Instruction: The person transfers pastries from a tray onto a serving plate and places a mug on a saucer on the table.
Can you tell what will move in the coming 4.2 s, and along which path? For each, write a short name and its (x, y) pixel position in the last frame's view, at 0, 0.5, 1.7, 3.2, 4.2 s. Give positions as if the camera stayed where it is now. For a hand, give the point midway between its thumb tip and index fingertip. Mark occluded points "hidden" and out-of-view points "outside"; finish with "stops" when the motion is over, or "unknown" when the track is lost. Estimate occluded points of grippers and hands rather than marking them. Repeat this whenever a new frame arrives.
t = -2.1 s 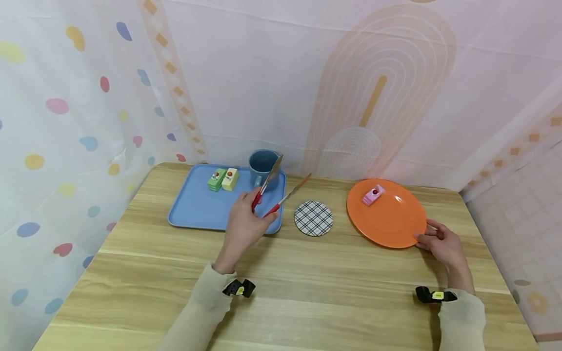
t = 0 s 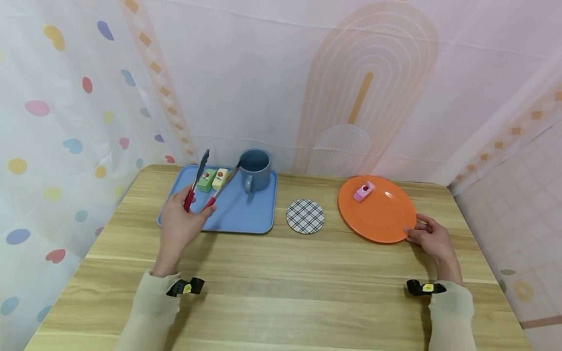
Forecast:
red-handled metal tongs: (205, 187) (195, 190) (185, 194) (189, 200) (190, 200)
left hand: (192, 196) (182, 200) (170, 205) (174, 209) (172, 210)

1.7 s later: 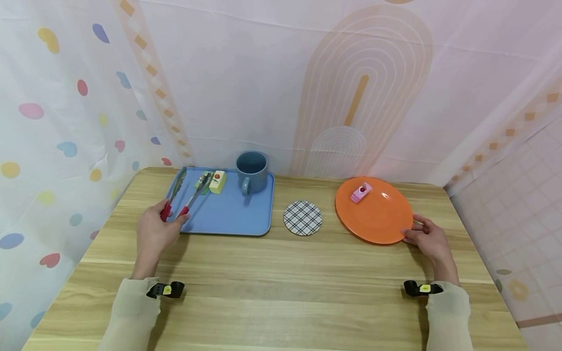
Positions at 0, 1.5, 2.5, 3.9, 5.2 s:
red-handled metal tongs: (182, 196) (185, 202) (186, 202) (185, 199) (199, 194)
green cake slice: (204, 182) (204, 182) (201, 182) (204, 174) (222, 165)
left hand: (166, 207) (171, 212) (168, 212) (170, 208) (183, 204)

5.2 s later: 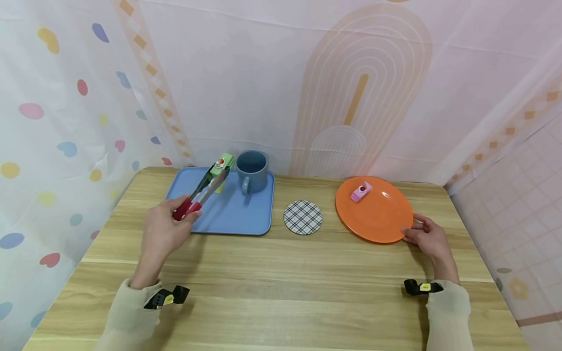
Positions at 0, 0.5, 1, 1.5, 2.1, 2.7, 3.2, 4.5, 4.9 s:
red-handled metal tongs: (199, 193) (207, 191) (217, 193) (225, 195) (237, 198) (249, 199) (261, 201) (285, 209) (291, 210)
green cake slice: (222, 165) (231, 165) (241, 167) (251, 169) (261, 174) (273, 177) (285, 179) (307, 191) (312, 193)
left hand: (184, 203) (190, 204) (200, 203) (209, 205) (219, 208) (232, 210) (244, 210) (265, 217) (271, 219)

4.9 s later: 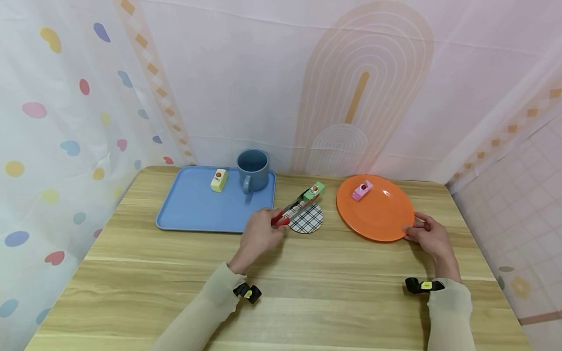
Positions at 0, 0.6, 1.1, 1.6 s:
red-handled metal tongs: (292, 209) (302, 212) (309, 213) (318, 214)
green cake slice: (313, 192) (324, 196) (331, 199) (340, 199)
left hand: (272, 218) (281, 220) (288, 221) (296, 221)

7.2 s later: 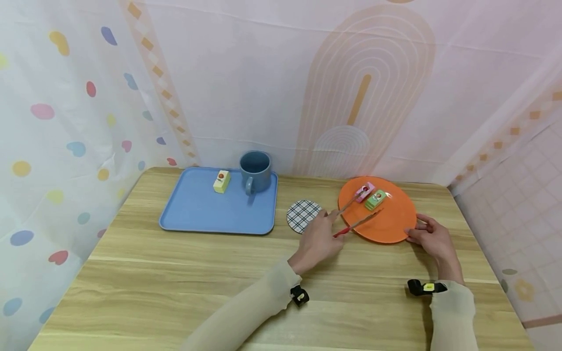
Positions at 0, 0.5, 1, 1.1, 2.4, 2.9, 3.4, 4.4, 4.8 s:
red-handled metal tongs: (349, 217) (336, 212) (328, 205) (325, 204) (289, 192) (276, 190) (262, 188) (234, 185) (223, 183)
left hand: (328, 223) (317, 218) (307, 212) (304, 211) (272, 200) (262, 198) (250, 198) (223, 200) (213, 199)

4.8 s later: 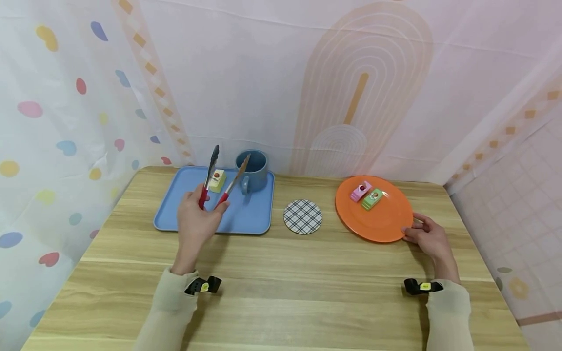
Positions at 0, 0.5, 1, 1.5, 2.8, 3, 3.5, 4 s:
red-handled metal tongs: (219, 182) (208, 184) (205, 189) (205, 193) (207, 197) stops
left hand: (209, 199) (198, 199) (194, 203) (189, 204) stops

